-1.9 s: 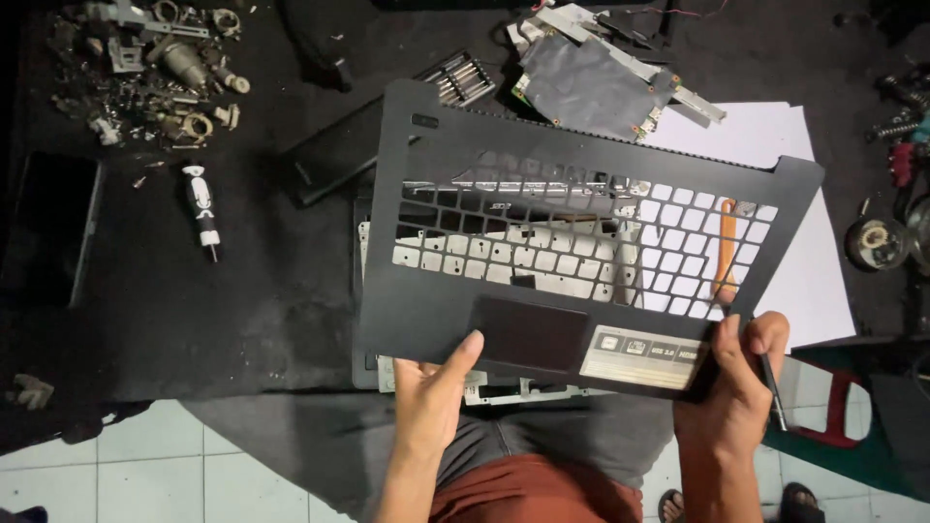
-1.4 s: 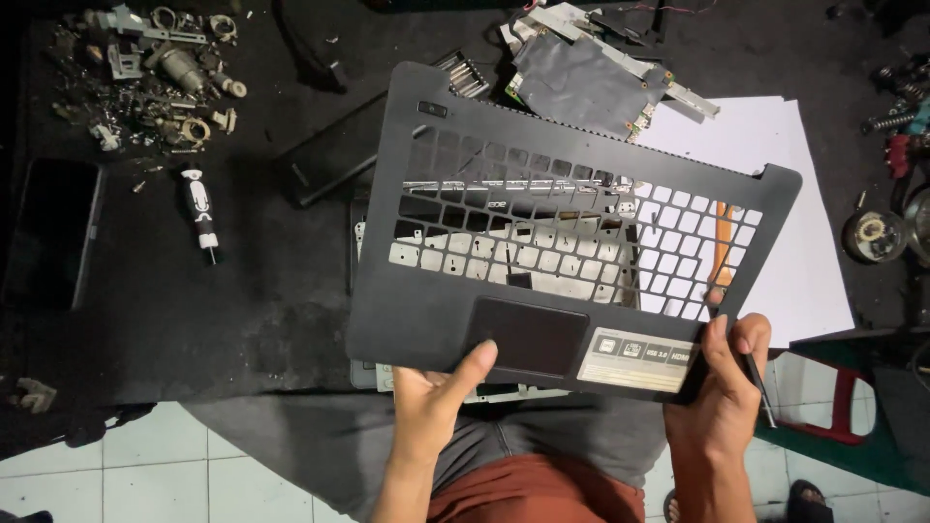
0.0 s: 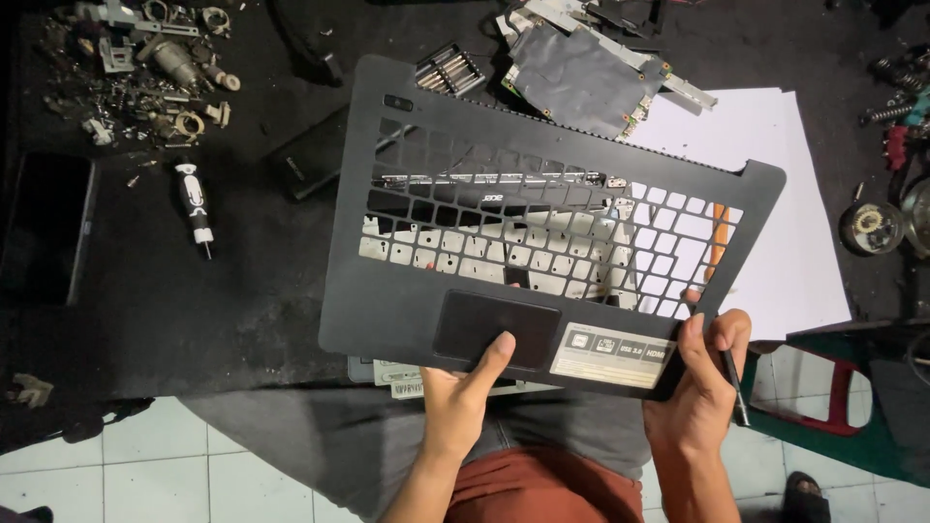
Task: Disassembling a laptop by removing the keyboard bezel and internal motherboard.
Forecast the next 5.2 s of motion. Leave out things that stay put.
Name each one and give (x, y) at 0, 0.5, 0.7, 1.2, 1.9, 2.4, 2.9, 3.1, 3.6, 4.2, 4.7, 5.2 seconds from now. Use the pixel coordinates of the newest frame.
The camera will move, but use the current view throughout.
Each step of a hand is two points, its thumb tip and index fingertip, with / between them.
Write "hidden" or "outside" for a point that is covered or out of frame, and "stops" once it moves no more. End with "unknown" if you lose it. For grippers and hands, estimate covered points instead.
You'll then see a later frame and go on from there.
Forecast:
black laptop keyboard bezel: (542, 240) (536, 238) (538, 236) (539, 239) (538, 251) (541, 252) (534, 246) (528, 256) (524, 250) (533, 242) stops
slim black precision screwdriver: (735, 385) (726, 386) (729, 386) (729, 383) (718, 391) (721, 396) (715, 391) (704, 403) (707, 402) (713, 393) stops
left hand: (509, 339)/(501, 315) (542, 349)/(526, 319) (543, 349)/(518, 308) (468, 339)/(444, 306) (458, 305)/(438, 285) (494, 316)/(456, 279) (509, 331)/(467, 275) (522, 328)/(478, 283) (527, 332)/(484, 293) (542, 346)/(525, 316) (541, 348)/(529, 318) (490, 333)/(481, 296)
right hand: (694, 321)/(721, 350) (684, 321)/(713, 351) (689, 320)/(714, 351) (690, 318)/(714, 349) (678, 334)/(706, 358) (683, 334)/(707, 360) (678, 327)/(701, 360) (664, 342)/(693, 367) (670, 337)/(695, 367) (679, 327)/(701, 362) stops

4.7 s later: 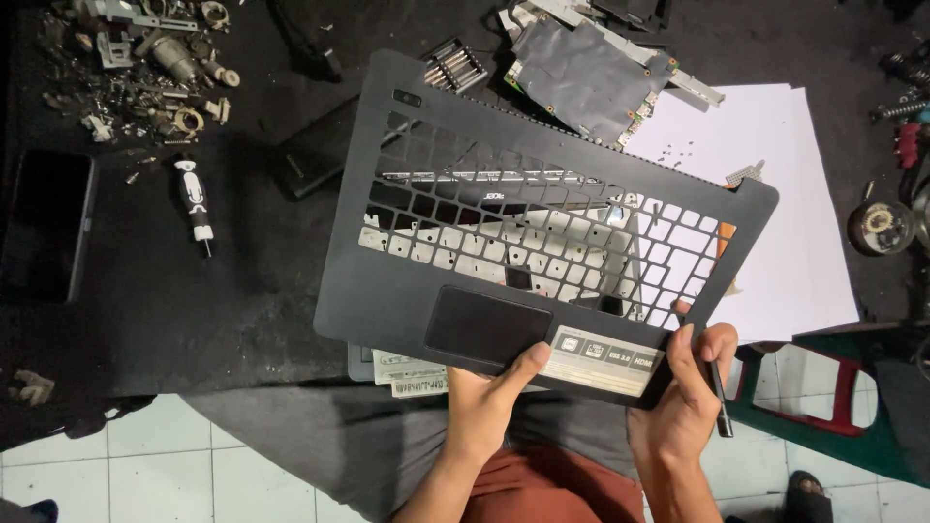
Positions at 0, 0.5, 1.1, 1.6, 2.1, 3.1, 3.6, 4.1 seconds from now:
black laptop keyboard bezel: (535, 241) (534, 244) (538, 245) (530, 256) (532, 255) (413, 238) (245, 290) (540, 285)
slim black precision screwdriver: (719, 395) (720, 393) (723, 386) (714, 398) (714, 398) (681, 364) (743, 393) (771, 406)
left hand: (543, 350)/(531, 320) (491, 335)/(483, 297) (447, 324)/(478, 277) (451, 310)/(455, 285) (489, 322)/(466, 291) (414, 323)/(423, 284) (384, 378)/(340, 276) (541, 400)/(601, 302)
right hand: (685, 328)/(707, 363) (681, 328)/(706, 362) (685, 326)/(706, 356) (672, 337)/(702, 362) (676, 334)/(703, 366) (648, 342)/(662, 356) (711, 364)/(714, 381) (748, 371)/(750, 391)

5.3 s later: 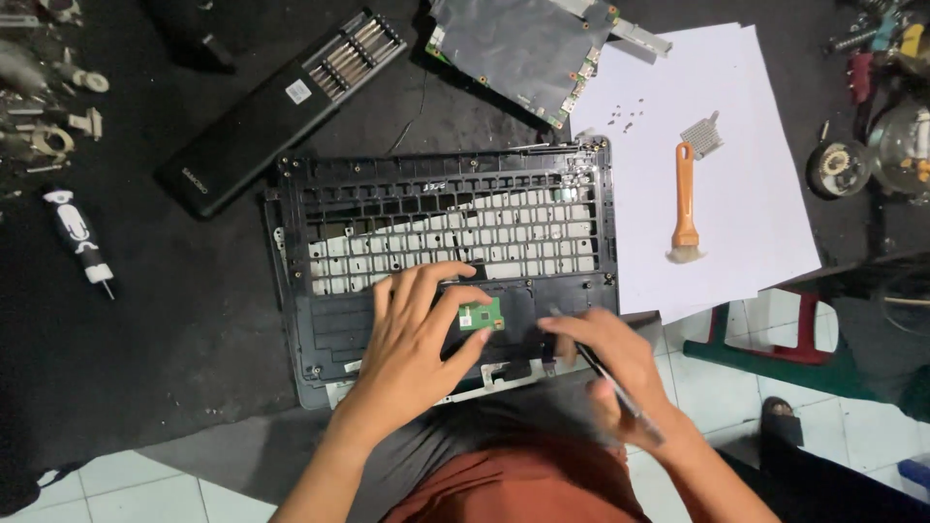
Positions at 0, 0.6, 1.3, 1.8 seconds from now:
slim black precision screwdriver: (610, 381) (582, 236) (539, 244) (530, 240)
right hand: (607, 384)/(542, 331) (555, 247)/(590, 202) (519, 261)/(559, 184) (509, 264)/(541, 188)

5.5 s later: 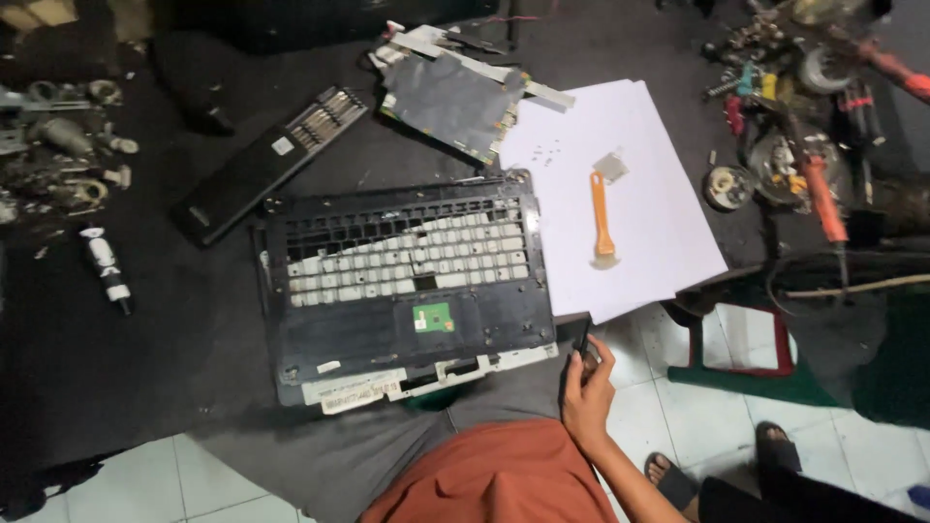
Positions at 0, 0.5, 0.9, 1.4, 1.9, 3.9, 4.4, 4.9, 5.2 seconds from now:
black laptop keyboard bezel: (407, 279) (407, 279) (407, 279) (407, 279) (396, 280) (134, 425) (311, 357) (376, 352) (372, 340)
silver metal keyboard backplate: (414, 279) (414, 279) (414, 279) (414, 279) (414, 279) (477, 284) (487, 253) (409, 315) (404, 323)
slim black precision screwdriver: (584, 343) (587, 352) (586, 352) (613, 349) (572, 252) hidden hidden (546, 247) (546, 247)
right hand: (577, 360)/(586, 342) (577, 358)/(586, 343) (580, 361)/(591, 347) (600, 350)/(624, 339) (561, 256)/(565, 247) (614, 353)/(612, 339) (597, 349)/(596, 315) (528, 356)/(523, 325) (517, 357)/(515, 333)

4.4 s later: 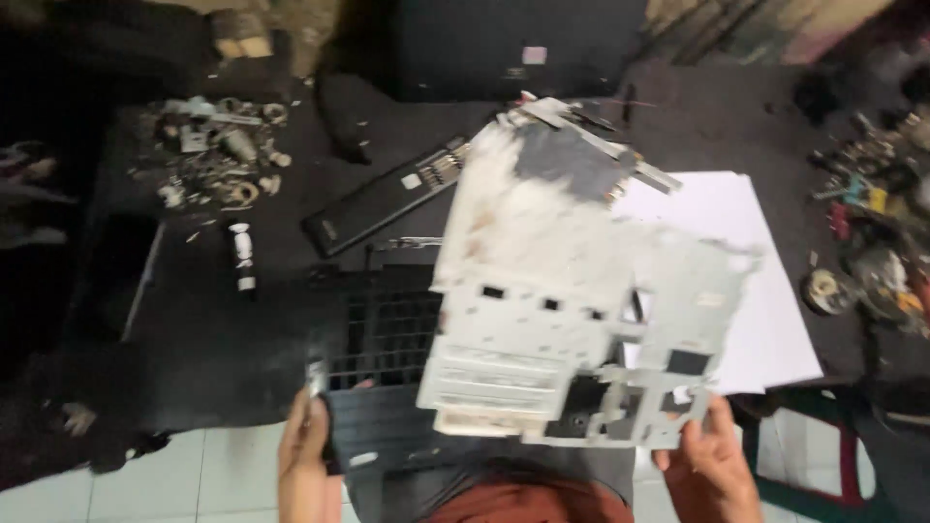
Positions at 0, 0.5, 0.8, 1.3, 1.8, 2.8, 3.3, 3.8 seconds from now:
black laptop keyboard bezel: (400, 381) (465, 389) (462, 377) (467, 379) (492, 354) (501, 348) stops
silver metal keyboard backplate: (578, 312) (479, 357) (475, 363) (458, 373) (481, 356) (499, 342) stops
left hand: (318, 400)/(336, 376) (307, 403)/(321, 393) (324, 393)/(323, 380) (333, 402)/(323, 395) (390, 378)/(348, 361) (420, 324)/(393, 270) (417, 328)/(393, 273) (397, 306)/(374, 261)
right hand: (692, 431)/(691, 396) (602, 422)/(599, 390) (594, 422)/(591, 396) (618, 417)/(622, 421) (626, 397)/(643, 430) (592, 300)/(607, 268) stops

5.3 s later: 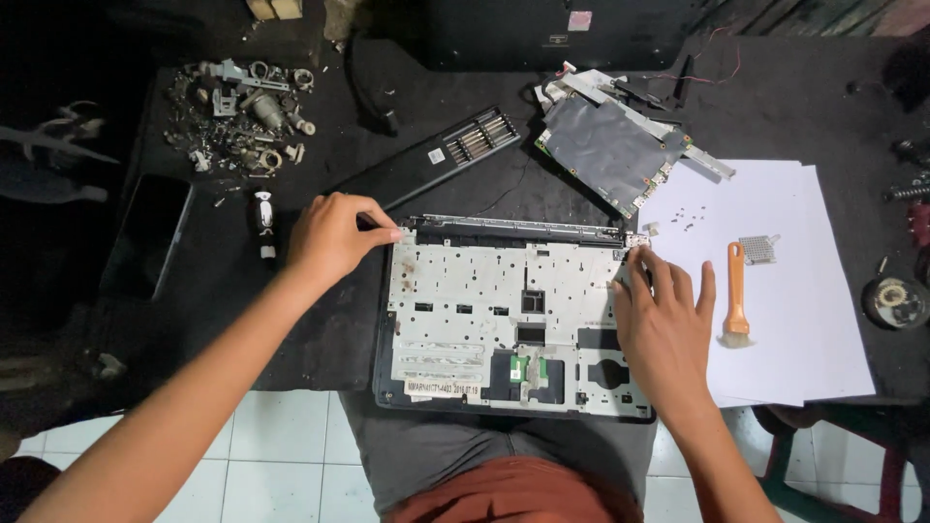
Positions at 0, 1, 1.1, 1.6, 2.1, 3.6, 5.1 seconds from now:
left hand: (395, 233)/(393, 226) (395, 235)/(393, 222) (395, 236)/(393, 224) (399, 230)/(404, 213) (401, 235)/(406, 213) (401, 259)/(401, 234) (398, 256)/(400, 222)
right hand: (618, 285)/(632, 258) (617, 282)/(631, 256) (617, 283)/(632, 256) (619, 282)/(631, 255) (618, 282)/(635, 249) (556, 328)/(575, 273) (550, 331)/(566, 277)

